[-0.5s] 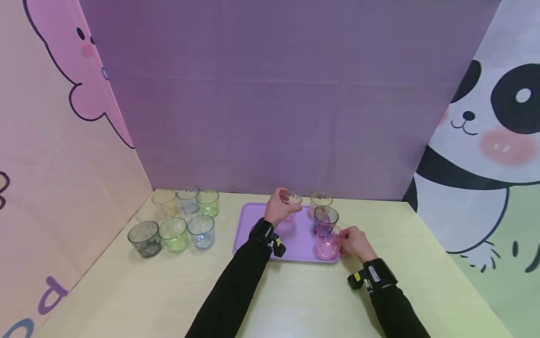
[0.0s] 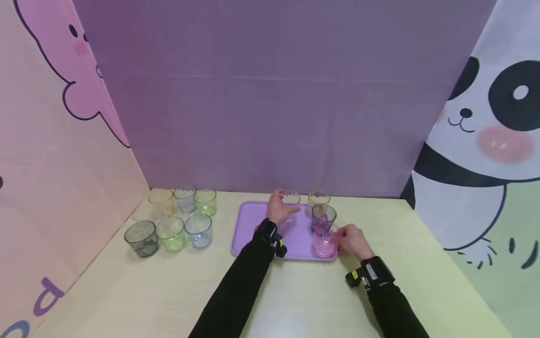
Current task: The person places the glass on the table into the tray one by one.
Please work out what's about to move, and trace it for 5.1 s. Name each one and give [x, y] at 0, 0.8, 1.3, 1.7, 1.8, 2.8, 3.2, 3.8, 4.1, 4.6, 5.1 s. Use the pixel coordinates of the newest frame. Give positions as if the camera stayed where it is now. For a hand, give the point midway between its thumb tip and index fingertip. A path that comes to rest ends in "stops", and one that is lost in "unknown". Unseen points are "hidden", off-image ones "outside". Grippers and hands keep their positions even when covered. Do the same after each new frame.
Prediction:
left hand: [293, 199] [297, 198] [296, 200] [290, 201] [287, 201] [274, 210] [263, 215] [251, 214] [236, 213] [218, 217] [208, 222]

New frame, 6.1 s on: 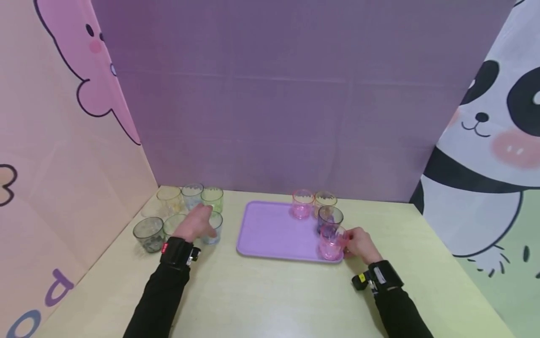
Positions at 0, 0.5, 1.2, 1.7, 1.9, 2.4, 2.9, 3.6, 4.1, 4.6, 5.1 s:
blue glass: [210, 228] [218, 226] [232, 215] [256, 213] [269, 215] [287, 220] [298, 221] [303, 222] stops
left hand: [216, 223] [223, 218] [239, 211] [262, 207] [274, 208] [293, 215] [304, 218] [305, 219] [306, 217] [305, 218] [301, 218]

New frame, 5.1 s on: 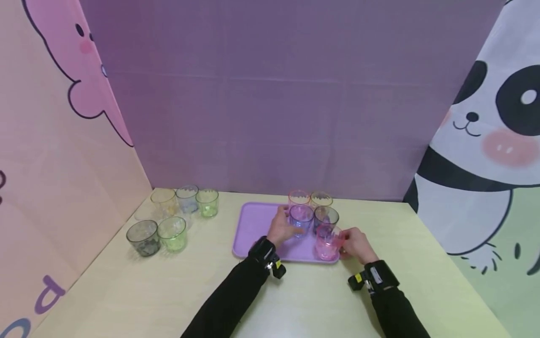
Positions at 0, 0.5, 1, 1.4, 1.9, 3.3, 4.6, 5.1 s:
green glass: [208, 203] [208, 203] [208, 203] [208, 203] [208, 203] [214, 202] [250, 209] [273, 221]
left hand: [297, 219] [289, 219] [273, 214] [253, 203] [226, 195] [215, 197] [255, 203] [278, 216]

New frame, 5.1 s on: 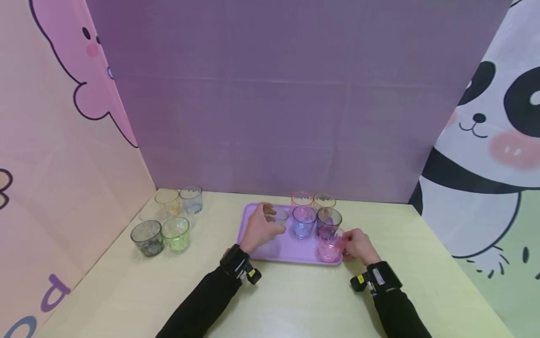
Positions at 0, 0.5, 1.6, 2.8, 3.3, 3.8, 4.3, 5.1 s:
green glass: [276, 223] [292, 234] [303, 243] stops
left hand: [281, 217] [296, 228] [307, 240] [303, 237] [281, 222] [262, 214] [237, 212] [198, 225]

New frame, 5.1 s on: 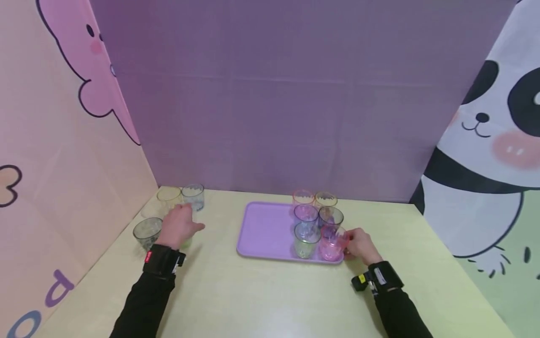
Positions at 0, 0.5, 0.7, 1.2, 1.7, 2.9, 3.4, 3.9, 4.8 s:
green glass: [182, 236] [181, 232] [182, 232] [194, 229] [203, 223] [244, 207] [266, 203] [279, 204] [283, 203]
left hand: [200, 222] [185, 228] [185, 226] [198, 227] [208, 219] [249, 200] [270, 196] [283, 198] [283, 201]

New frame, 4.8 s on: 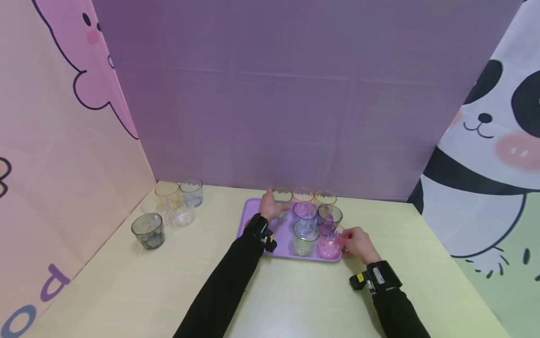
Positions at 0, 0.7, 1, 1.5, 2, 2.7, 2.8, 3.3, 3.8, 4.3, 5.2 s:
clear colourless glass: [182, 212] [182, 212] [182, 212] [182, 212] [182, 212] [182, 212] [182, 212] hidden hidden hidden [199, 207]
left hand: [282, 198] [281, 195] [280, 196] [272, 200] [267, 204] [244, 204] [239, 203] [203, 197] [192, 203] [188, 202] [200, 205]

